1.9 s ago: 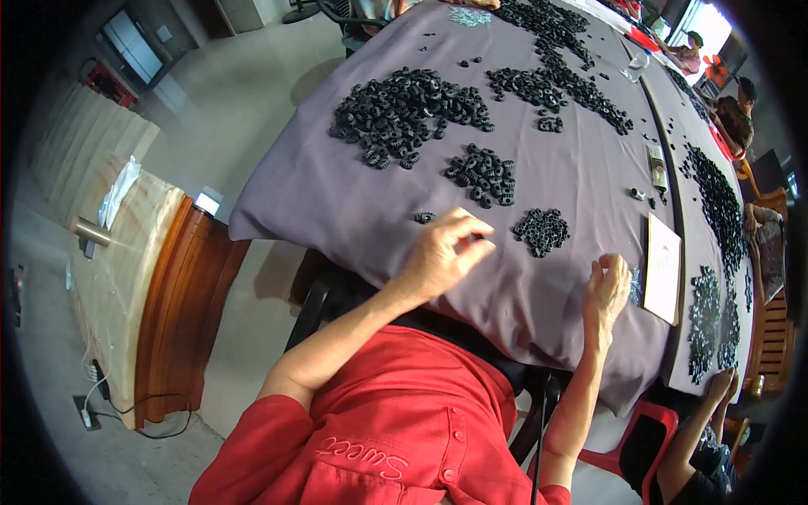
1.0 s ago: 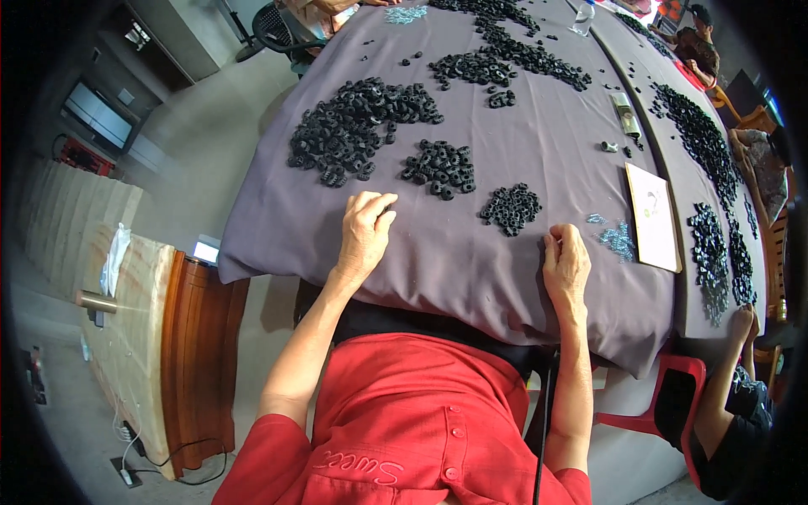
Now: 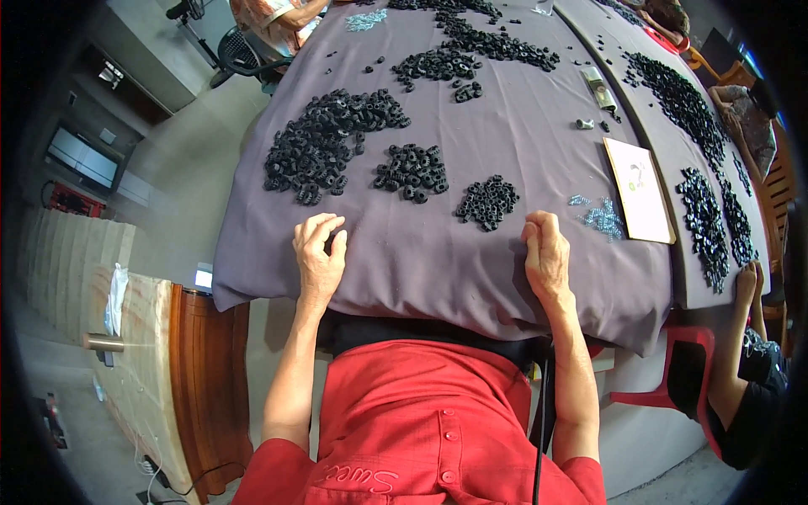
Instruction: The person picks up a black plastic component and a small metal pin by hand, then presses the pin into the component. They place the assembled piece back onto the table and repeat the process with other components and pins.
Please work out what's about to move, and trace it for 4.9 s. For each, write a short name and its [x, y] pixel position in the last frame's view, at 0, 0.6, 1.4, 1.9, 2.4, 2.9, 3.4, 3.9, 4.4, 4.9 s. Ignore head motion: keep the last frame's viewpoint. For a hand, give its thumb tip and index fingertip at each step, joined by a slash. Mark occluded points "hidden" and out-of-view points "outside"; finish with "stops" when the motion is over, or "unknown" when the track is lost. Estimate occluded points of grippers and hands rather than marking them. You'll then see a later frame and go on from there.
black plastic component: hidden hidden [477, 239] [478, 237] [482, 240] [464, 230] [461, 230] [479, 228] [488, 232] [488, 231]
left hand: [343, 233]/[341, 219] [420, 201]/[428, 192] [474, 237]/[482, 231] [471, 236]/[486, 230] [477, 237]/[484, 238] [456, 225]/[466, 226] [447, 226]/[458, 224] [468, 222]/[480, 223] [482, 223]/[487, 224] [479, 229]/[487, 224]
right hand: [533, 225]/[533, 217] [530, 225]/[532, 218] [525, 227]/[523, 218] [496, 244]/[495, 236] [497, 246]/[494, 235] [492, 243]/[489, 228] [483, 220]/[467, 212] [504, 226]/[498, 215] [504, 233]/[503, 227] [499, 236]/[500, 230]

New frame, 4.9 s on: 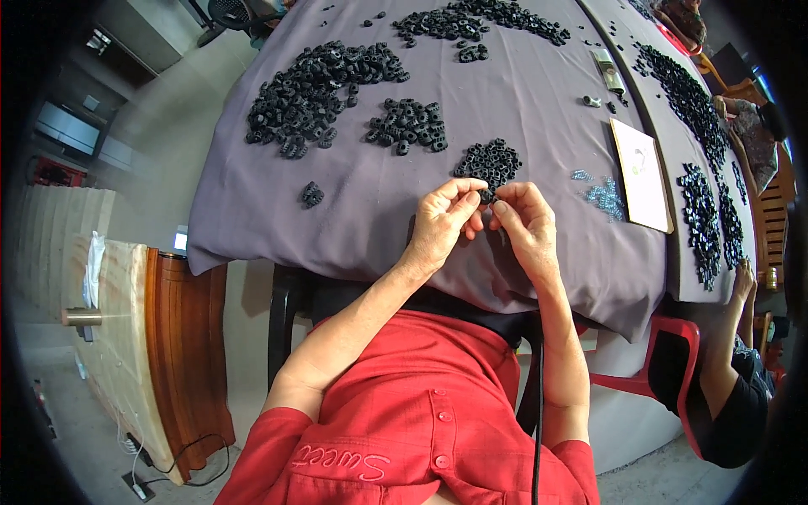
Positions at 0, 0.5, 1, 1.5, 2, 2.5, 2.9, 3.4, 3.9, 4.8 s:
right hand: [498, 201]/[499, 195] [490, 210]/[492, 205] [489, 209]/[493, 209] [490, 204]/[494, 202] [487, 205]/[489, 203] [487, 206]/[490, 203] [487, 206]/[496, 199] [488, 204]/[498, 203] [485, 206]/[494, 203] [470, 225]/[475, 197]

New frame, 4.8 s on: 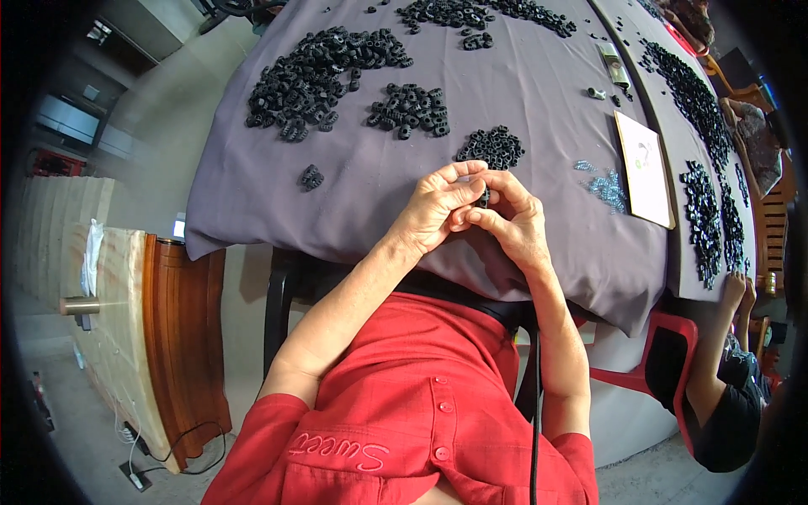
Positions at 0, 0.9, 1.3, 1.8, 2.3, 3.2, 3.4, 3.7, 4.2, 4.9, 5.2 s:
black plastic component: hidden hidden hidden hidden hidden hidden [476, 172] [479, 183] [483, 187] stops
small metal pin: hidden hidden hidden hidden hidden hidden hidden [511, 172] [481, 196] [481, 197] hidden
left hand: [477, 180]/[486, 168] [472, 182]/[475, 177] [457, 176]/[458, 170] [333, 175]/[329, 158] [426, 153]/[428, 142] [450, 146]/[453, 133] [471, 166]/[481, 155] [474, 180]/[486, 174] [476, 177]/[475, 177] [475, 177]/[474, 180] [482, 186]/[479, 187]
right hand: [470, 212]/[476, 184] [574, 184]/[576, 176] [590, 189]/[592, 181] [552, 176]/[548, 172] [553, 177]/[548, 175] [544, 178]/[541, 172] [546, 181]/[544, 171] [521, 194]/[516, 175] [490, 205]/[494, 198] stops

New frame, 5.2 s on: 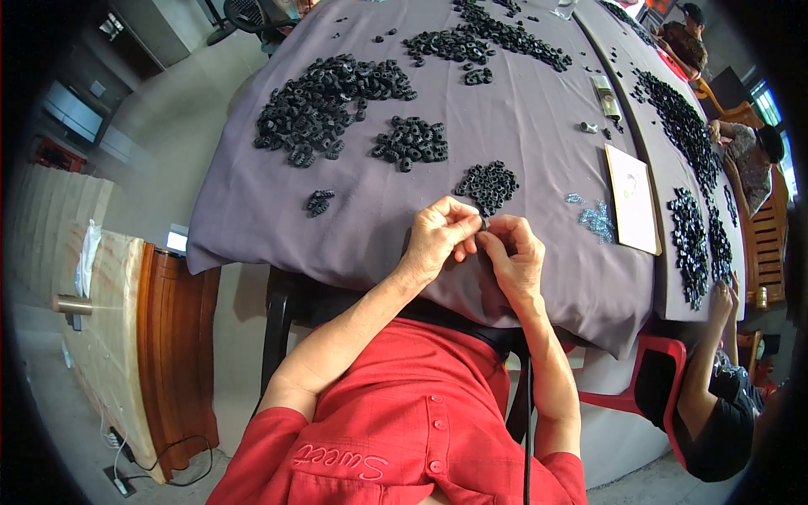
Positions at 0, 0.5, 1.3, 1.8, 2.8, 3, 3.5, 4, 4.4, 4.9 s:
black plastic component: [482, 223] [457, 209] [462, 213] [468, 216] [467, 214] [467, 214] [467, 215] [472, 215] stops
left hand: [478, 218]/[475, 219] [450, 204]/[454, 198] [453, 207]/[460, 201] [458, 210]/[461, 204] [460, 208]/[461, 204] [458, 209]/[461, 204] [459, 209]/[460, 204] [463, 210]/[463, 204] [464, 210]/[464, 207] [467, 216]/[468, 214]
right hand: [484, 234]/[492, 226] [497, 228]/[505, 216] [499, 226]/[501, 220] [484, 222]/[486, 216] [493, 221]/[485, 204] [492, 222]/[484, 205] [490, 222]/[486, 210] [479, 225]/[481, 221] [479, 223]/[483, 223] [476, 227]/[481, 229]

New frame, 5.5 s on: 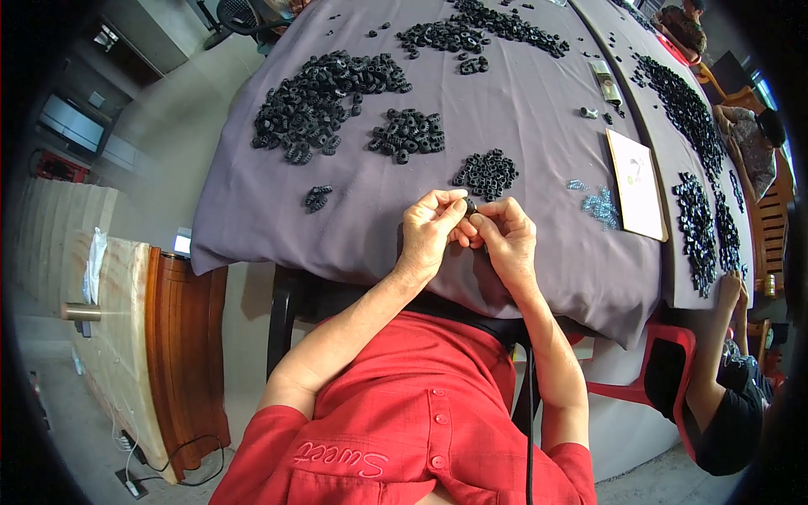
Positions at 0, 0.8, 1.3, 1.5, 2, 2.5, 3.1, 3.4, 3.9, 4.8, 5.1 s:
right hand: [477, 215]/[480, 214] [472, 220]/[478, 213] [463, 233]/[468, 204] [466, 232]/[468, 207] [469, 223]/[471, 205] [506, 211]/[513, 190] [566, 201]/[566, 195] [570, 209]/[572, 203] [563, 208]/[557, 189] [561, 201]/[563, 197] [563, 200]/[565, 198]

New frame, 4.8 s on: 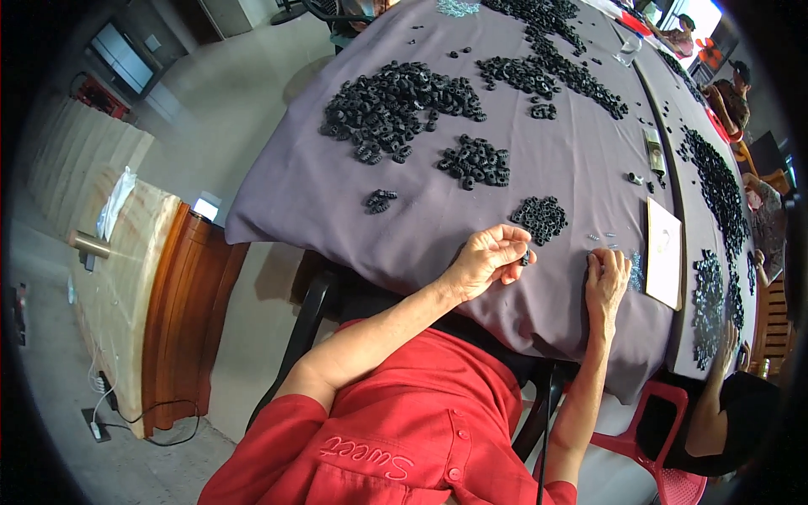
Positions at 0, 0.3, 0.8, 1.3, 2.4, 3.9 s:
black plastic component: [524, 256] [522, 255] [516, 252] [369, 173] hidden hidden
left hand: [521, 243]/[527, 239] [519, 241]/[525, 241] [512, 234]/[522, 239] [360, 162]/[365, 155] [389, 196]/[386, 186] [216, 200]/[226, 198]

